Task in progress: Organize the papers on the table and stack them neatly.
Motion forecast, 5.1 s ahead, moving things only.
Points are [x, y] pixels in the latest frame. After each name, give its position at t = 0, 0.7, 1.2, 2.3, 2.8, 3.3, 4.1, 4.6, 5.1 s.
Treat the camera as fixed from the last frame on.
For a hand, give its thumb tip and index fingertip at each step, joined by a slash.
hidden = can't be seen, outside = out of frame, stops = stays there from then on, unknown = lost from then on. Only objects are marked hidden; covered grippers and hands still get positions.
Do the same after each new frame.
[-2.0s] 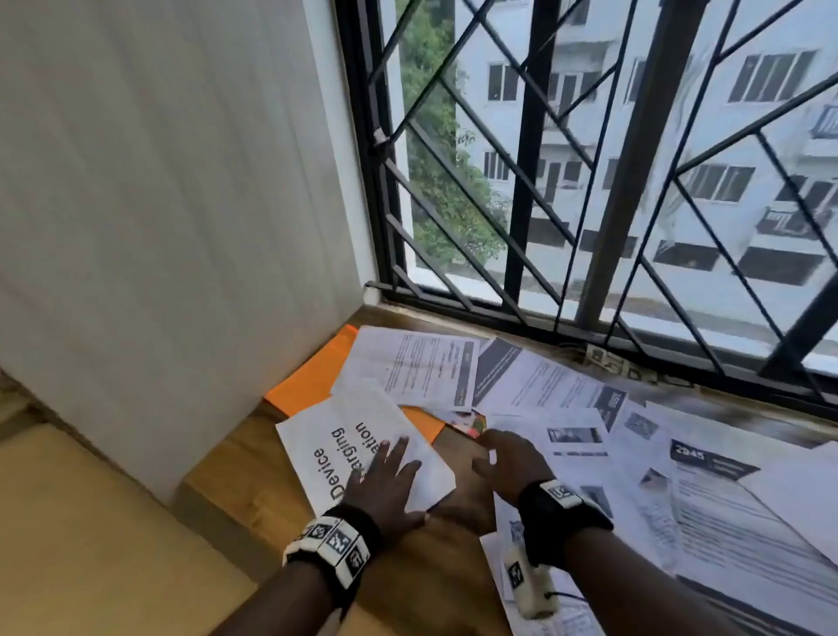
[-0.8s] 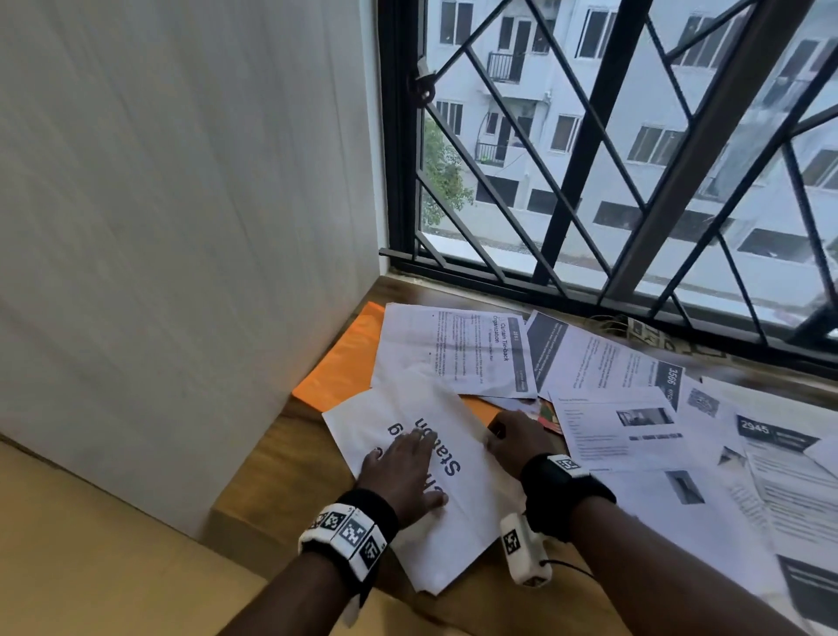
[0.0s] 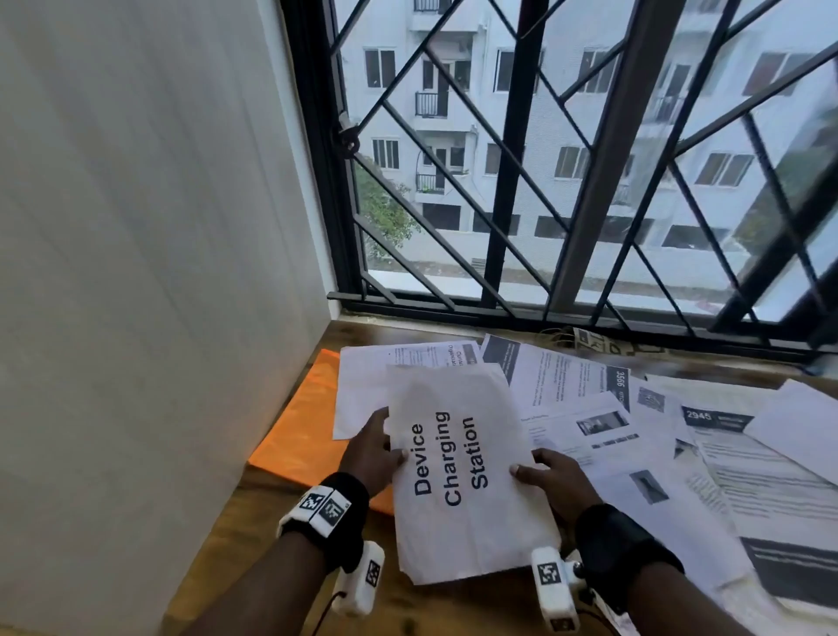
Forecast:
Device Charging Station sign sheet: [469, 469] [537, 467] [539, 469] [543, 470] [555, 482] [577, 489] hidden hidden hidden
Curtain Tie-back Organization sheet: [393, 371] [409, 386] [411, 382] [417, 373] [477, 424] [494, 443] [520, 455] [503, 372] [485, 373]
left hand: [401, 454]/[397, 410] [399, 437]/[396, 397] [391, 415]/[391, 410] [395, 405]/[400, 402] [531, 447]/[535, 434] [537, 467]/[544, 454] [498, 436]/[487, 392] [460, 361]/[461, 354] [442, 374]/[447, 360]
right hand: [513, 474]/[515, 467] [580, 489]/[582, 482] [581, 493]/[582, 488] [588, 497]/[585, 488] [577, 500]/[576, 484] [563, 468]/[568, 466] [559, 454]/[562, 440] [548, 386]/[546, 378] [532, 399]/[526, 389]

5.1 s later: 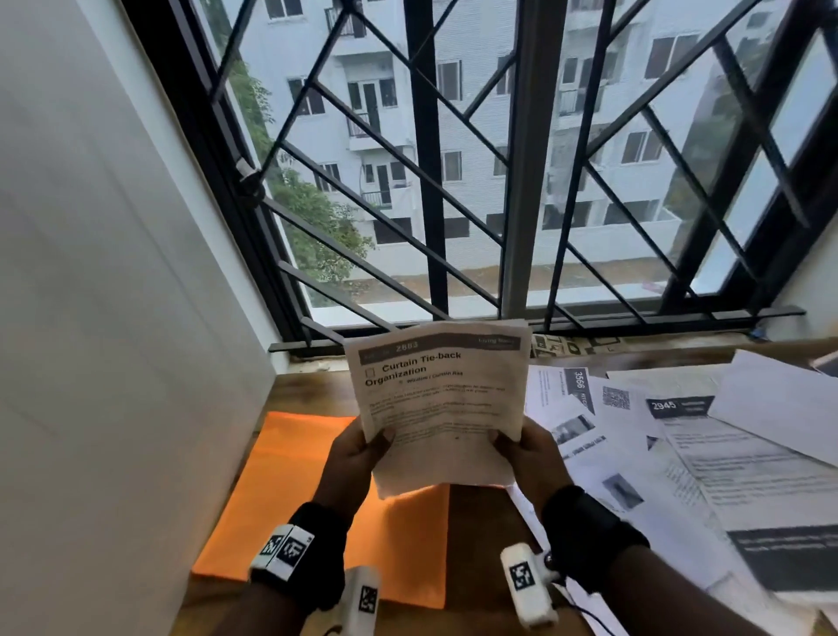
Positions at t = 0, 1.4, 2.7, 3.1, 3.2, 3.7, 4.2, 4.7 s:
Curtain Tie-back Organization sheet: [441, 409] [441, 510] [482, 477] [501, 494] [500, 489] [488, 454] [471, 484] [466, 528]
white sheet with two photos and QR code: [605, 496] [596, 509] [591, 459] hidden hidden hidden hidden hidden
creased sheet with dense printed table: [694, 518] [694, 518] [694, 518] [694, 518] [694, 518] [694, 518] [694, 518] [712, 630]
left hand: [391, 428]/[394, 409] [406, 530]/[401, 508] [445, 502]/[444, 479] [444, 495]/[439, 472] [438, 487]/[434, 467] [452, 485]/[456, 465] [433, 503]/[436, 482] [426, 533]/[431, 514]
right hand: [493, 431]/[484, 422] [598, 463]/[635, 444] [575, 432]/[572, 429] [542, 463]/[541, 449] [542, 465]/[540, 445] [554, 473]/[540, 459] [594, 524]/[593, 514] outside/[594, 590]

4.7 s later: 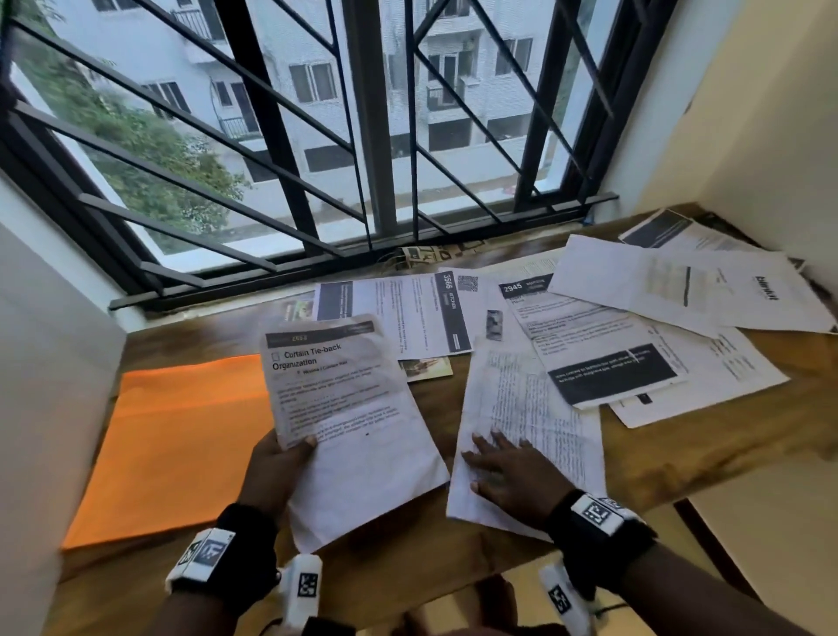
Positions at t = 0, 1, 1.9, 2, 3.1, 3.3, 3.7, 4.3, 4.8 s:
Curtain Tie-back Organization sheet: [351, 426] [345, 450] [292, 450] [282, 448] hidden hidden hidden hidden hidden
creased sheet with dense printed table: [528, 439] [511, 473] [349, 459] [324, 455] [520, 308] [534, 302] [474, 325] [475, 347] [491, 360]
left hand: [314, 439]/[316, 423] [309, 459]/[312, 441] [297, 437]/[316, 436] [303, 440]/[314, 432] [424, 391]/[420, 370] [420, 371]/[422, 366] [378, 389]/[376, 389] [377, 407]/[378, 402] [404, 403]/[379, 393]
right hand: [473, 480]/[461, 444] [547, 452]/[576, 433] [421, 418]/[427, 410] [403, 412]/[407, 402] [501, 345]/[495, 331] [502, 352]/[493, 340] [508, 333]/[509, 326] [541, 407]/[548, 364] [550, 377]/[544, 350]

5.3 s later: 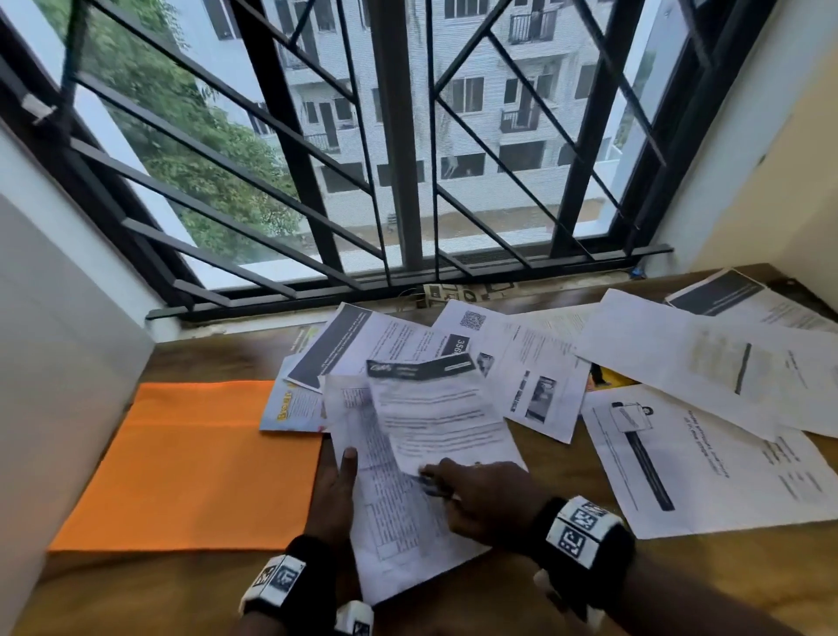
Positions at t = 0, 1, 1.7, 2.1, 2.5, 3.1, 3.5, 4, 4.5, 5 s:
2945 sheet with dark bands: [443, 426] [423, 461] [468, 393] [496, 401] [545, 438] [550, 469] [553, 465] [549, 464] [546, 465] [552, 444]
3566 Kitchen sheet with dark bands: [377, 348] [377, 348] [377, 348] [377, 348] [377, 348] [367, 352] [370, 354] [378, 349] [394, 351] [470, 332]
left hand: [352, 438]/[346, 416] [367, 464]/[377, 449] [433, 411]/[433, 400] [455, 391]/[457, 385] [394, 404]/[395, 389] [397, 417]/[408, 378] [388, 414]/[414, 380] [444, 433]/[437, 393] [442, 425]/[440, 399] [485, 364]/[468, 368]
right hand: [447, 508]/[427, 473] [485, 420]/[476, 412] [528, 388]/[523, 370] [551, 389]/[543, 380] [602, 436]/[602, 428] [607, 477]/[604, 476] [607, 473]/[601, 476] [609, 476]/[603, 471] [607, 476]/[601, 473] [611, 455]/[608, 447]

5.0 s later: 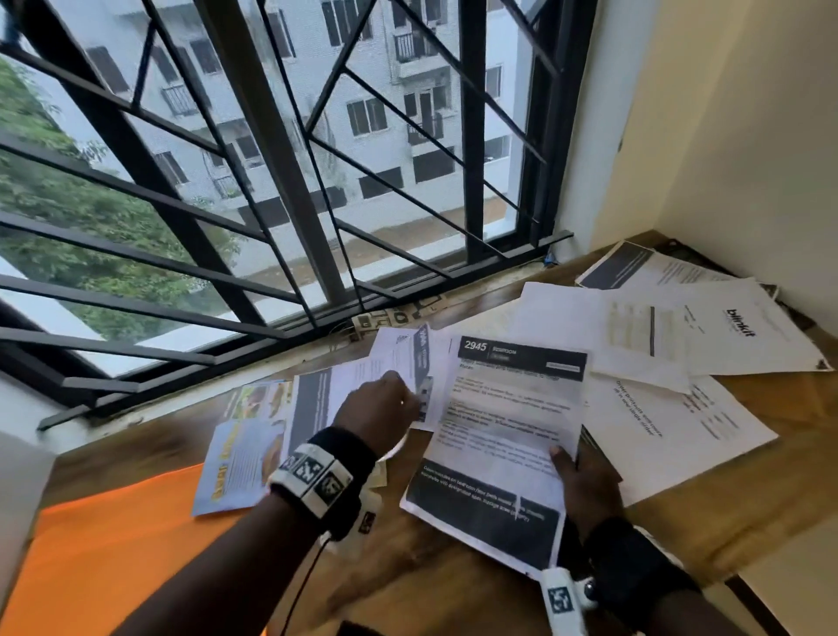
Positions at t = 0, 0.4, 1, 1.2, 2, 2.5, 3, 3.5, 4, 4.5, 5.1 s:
2945 sheet with dark bands: [504, 449] [538, 466] [547, 440] hidden hidden hidden hidden hidden hidden hidden hidden
3566 Kitchen sheet with dark bands: [354, 393] [514, 417] [510, 386] [507, 410] [590, 332] [693, 279] [571, 427] [461, 504] [539, 465] [596, 373] [592, 368]
left hand: [415, 393]/[400, 401] [484, 372]/[482, 371] [440, 388]/[424, 390] [410, 410]/[413, 410] [381, 414]/[371, 398] [395, 436]/[390, 414] [396, 478]/[384, 459] [406, 499]/[404, 484] [444, 467]/[432, 446] [430, 460]/[420, 444] [437, 467]/[424, 456]
right hand: [555, 448]/[552, 439] [546, 450]/[541, 441] [537, 421]/[524, 416] [513, 418]/[498, 418] [495, 385]/[497, 366] [500, 405]/[494, 395] [489, 447]/[485, 441] [506, 482]/[493, 458] [531, 447]/[523, 432] [547, 366]/[539, 342] [555, 352]/[549, 343]

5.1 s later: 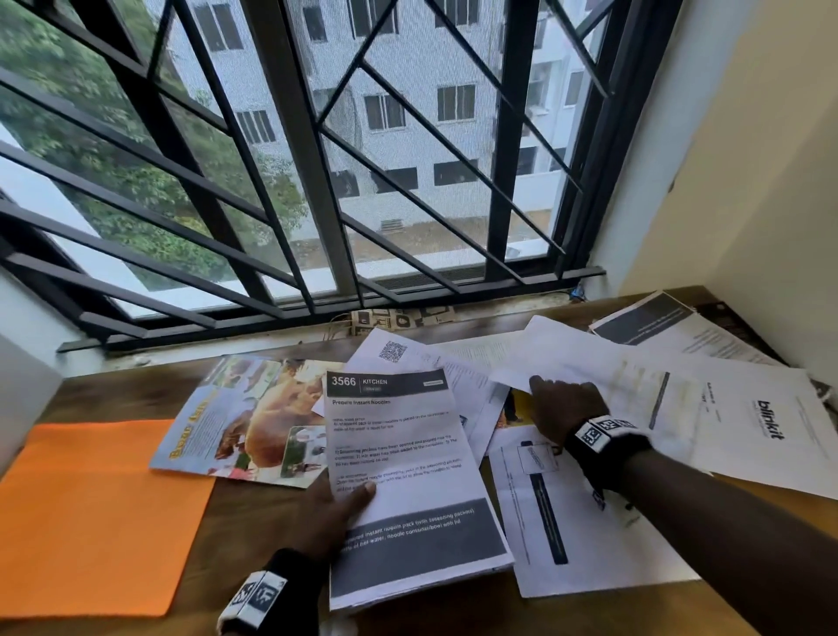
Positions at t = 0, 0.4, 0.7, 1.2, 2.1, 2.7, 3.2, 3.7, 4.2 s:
3566 Kitchen sheet with dark bands: [409, 483] [408, 487] [355, 484] [339, 432] hidden hidden hidden hidden hidden
folded sheet with yellowish table: [602, 380] [508, 370] [438, 460] [417, 482] [387, 449] [347, 447] [362, 440] [373, 443] [444, 431]
left hand: [375, 488]/[369, 472] [363, 483]/[366, 475] [341, 454]/[364, 463] [361, 461]/[370, 461] [337, 467]/[337, 443] [313, 477]/[309, 437] [338, 469]/[327, 439] [356, 482]/[348, 460] [403, 448]/[408, 437]
right hand: [539, 399]/[537, 387] [511, 392]/[505, 390] [515, 465]/[496, 468] [497, 477]/[482, 493] [448, 434]/[438, 416] [428, 436]/[420, 416] [434, 439]/[440, 415] [444, 446]/[453, 416] [513, 433]/[507, 415]

